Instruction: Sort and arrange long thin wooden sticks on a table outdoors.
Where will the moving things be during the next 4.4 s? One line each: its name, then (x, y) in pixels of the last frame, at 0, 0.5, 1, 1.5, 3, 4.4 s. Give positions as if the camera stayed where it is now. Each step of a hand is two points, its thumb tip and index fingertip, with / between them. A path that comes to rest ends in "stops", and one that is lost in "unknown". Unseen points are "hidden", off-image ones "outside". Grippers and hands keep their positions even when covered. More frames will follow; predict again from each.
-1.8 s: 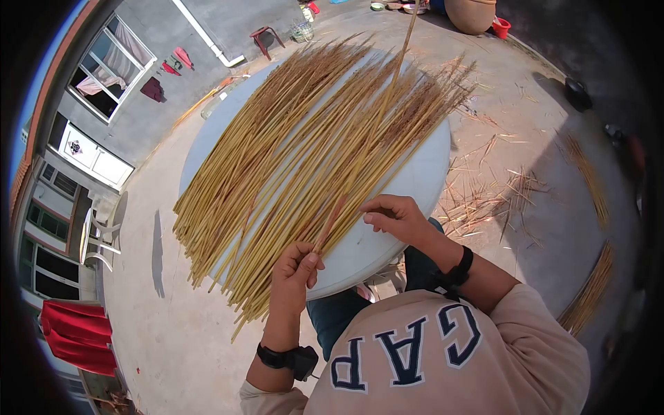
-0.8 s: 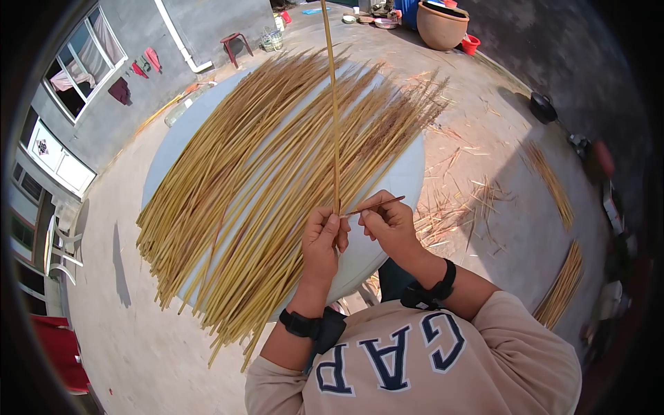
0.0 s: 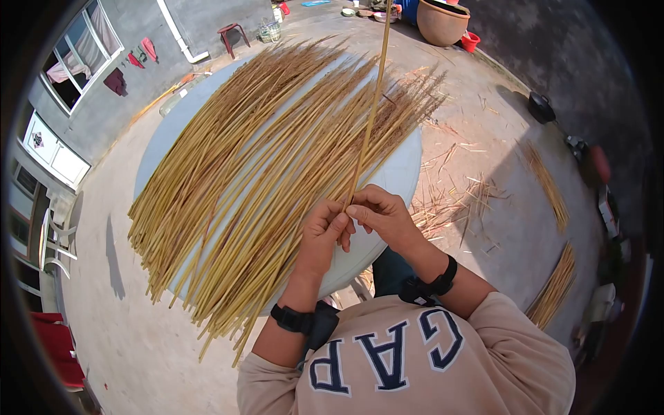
long thin reed stalk: (373, 109) (391, 111) (333, 116) (389, 106) (341, 113) (458, 110)
left hand: (342, 213)/(347, 213) (347, 218)/(348, 225) (337, 211)/(341, 217) (349, 216)/(351, 222) (347, 216)/(358, 222) (356, 225)/(357, 230)
right hand: (354, 206)/(351, 203) (359, 195)/(358, 200) (368, 210)/(367, 209) (353, 205)/(352, 203) (355, 205)/(352, 207) (371, 203)/(363, 207)

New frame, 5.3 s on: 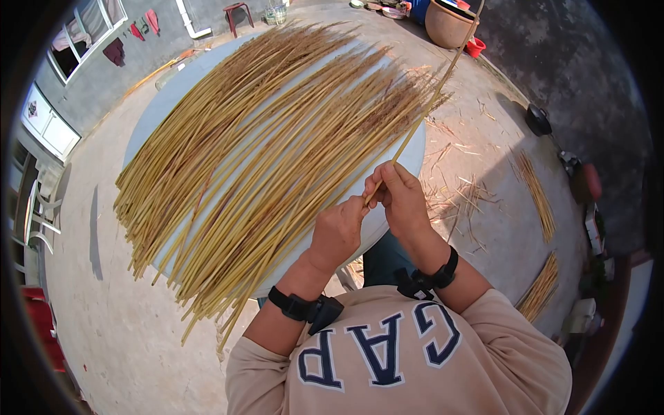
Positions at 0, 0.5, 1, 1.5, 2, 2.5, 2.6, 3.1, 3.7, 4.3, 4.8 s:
long thin reed stalk: (427, 109) (383, 124) (424, 119) (428, 103) (416, 147) (233, 185) (232, 185) (212, 177) hidden hidden hidden
long thin reed stalk: hidden hidden hidden hidden hidden hidden hidden hidden (246, 132) (209, 86) (426, 121)
left hand: (365, 207)/(362, 208) (371, 215)/(371, 212) (385, 230)/(378, 225) (367, 206)/(357, 207) (340, 224)/(333, 227) (167, 298)/(170, 300) (166, 300)/(168, 301) (151, 273)/(148, 272) (179, 247)/(173, 243) (197, 263)/(199, 261) (348, 223)/(345, 214)
right hand: (390, 162)/(376, 179) (383, 164)/(373, 181) (408, 150)/(390, 160) (383, 168)/(367, 180) (395, 166)/(380, 172) (358, 183)/(350, 194) (354, 187)/(348, 196) (352, 190)/(347, 197) (352, 193)/(348, 198) (351, 197)/(348, 194) (375, 200)/(368, 197)

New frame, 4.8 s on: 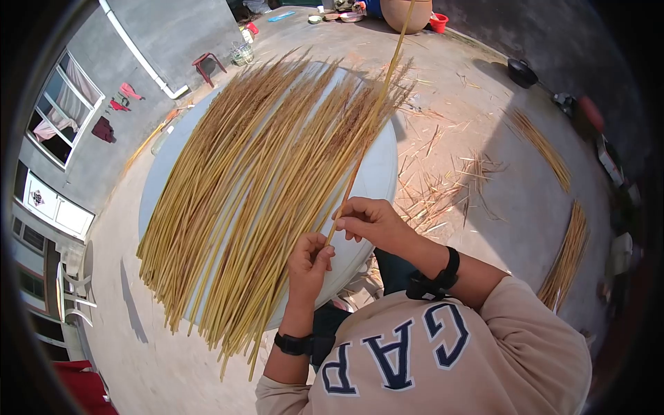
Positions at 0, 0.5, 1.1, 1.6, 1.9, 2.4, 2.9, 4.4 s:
long thin reed stalk: (371, 130) (354, 138) (360, 144) (309, 131) (267, 140) (356, 144) (360, 140) (303, 133)
thin pale husk strip: hidden hidden hidden (339, 210) (361, 214) hidden hidden hidden
left hand: (328, 248)/(324, 240) (319, 245)/(318, 245) (320, 244)/(320, 246) (303, 239)/(308, 241) (289, 239)/(296, 240) (316, 243)/(321, 246) (321, 244)/(322, 248) (307, 244)/(312, 246)
right hand: (340, 223)/(336, 221) (331, 215)/(326, 219) (337, 212)/(333, 216) (336, 218)/(332, 222) (350, 226)/(345, 226) (342, 196)/(342, 202) (341, 199)/(339, 208) (320, 214)/(318, 220)

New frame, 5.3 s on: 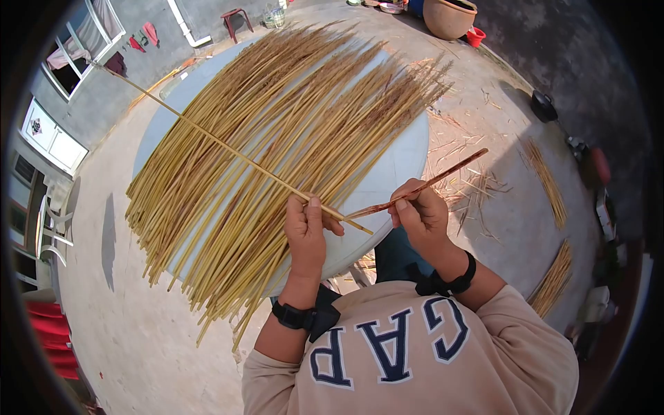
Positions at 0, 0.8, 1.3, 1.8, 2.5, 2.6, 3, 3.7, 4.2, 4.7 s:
long thin reed stalk: (228, 147) (228, 151) (354, 121) (355, 104) (338, 113) (336, 116) (329, 142) (247, 181) (331, 147) (438, 125)
reddish-brown husk strip: (417, 189) (484, 174) hidden hidden hidden hidden hidden hidden hidden hidden
long tan husk strip: hidden hidden hidden hidden (372, 144) (374, 144) (357, 156) (392, 186) hidden hidden
left hand: (313, 200)/(320, 202) (314, 201)/(319, 201) (356, 220)/(360, 222) (356, 220)/(357, 222) (349, 215)/(354, 217) (347, 215)/(352, 216) (332, 202)/(343, 210) (276, 201)/(290, 201) (341, 216)/(347, 219) (347, 217)/(359, 222)
right hand: (400, 201)/(394, 202) (478, 172)/(469, 171) (357, 182)/(351, 180) (358, 180)/(350, 185) (363, 175)/(356, 184) (361, 177)/(355, 186) (352, 196)/(347, 202) (438, 233)/(439, 241) (398, 184)/(382, 171) (431, 128)/(418, 135)

